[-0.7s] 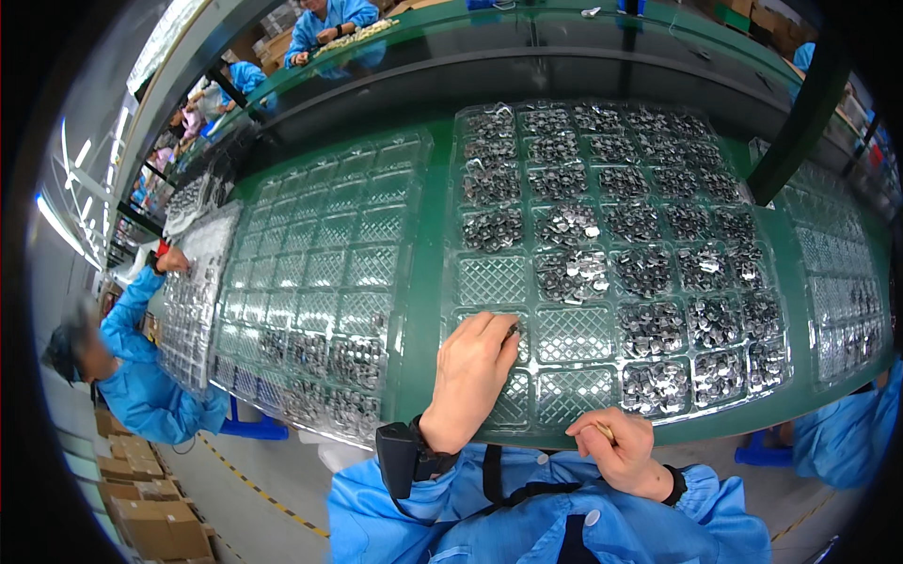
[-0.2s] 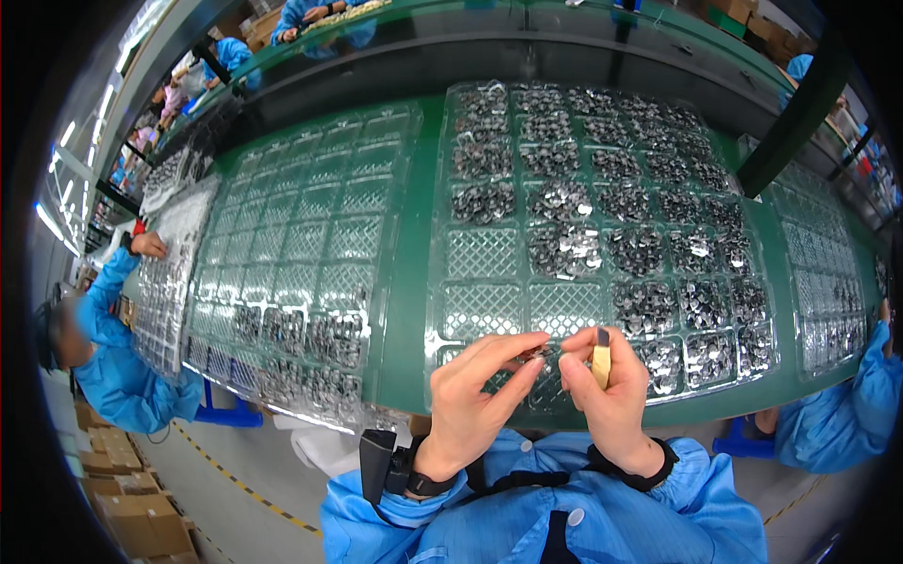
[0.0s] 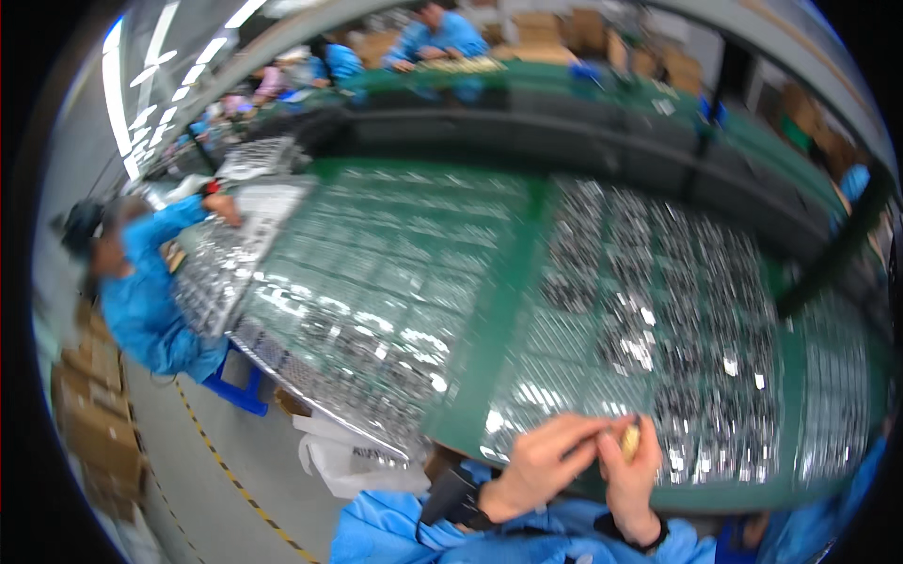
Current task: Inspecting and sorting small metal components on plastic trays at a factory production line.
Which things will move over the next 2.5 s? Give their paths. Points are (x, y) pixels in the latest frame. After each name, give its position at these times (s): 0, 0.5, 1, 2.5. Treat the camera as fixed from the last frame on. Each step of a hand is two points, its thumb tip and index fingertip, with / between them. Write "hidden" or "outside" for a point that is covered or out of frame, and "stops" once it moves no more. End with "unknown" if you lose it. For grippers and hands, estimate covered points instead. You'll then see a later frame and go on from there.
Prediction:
left hand: (595, 442)/(604, 419) (587, 460)/(598, 436) (582, 463)/(593, 438) (576, 447)/(583, 427)
right hand: (600, 434)/(614, 424) (610, 446)/(616, 438) (609, 445)/(610, 442) (595, 441)/(593, 441)

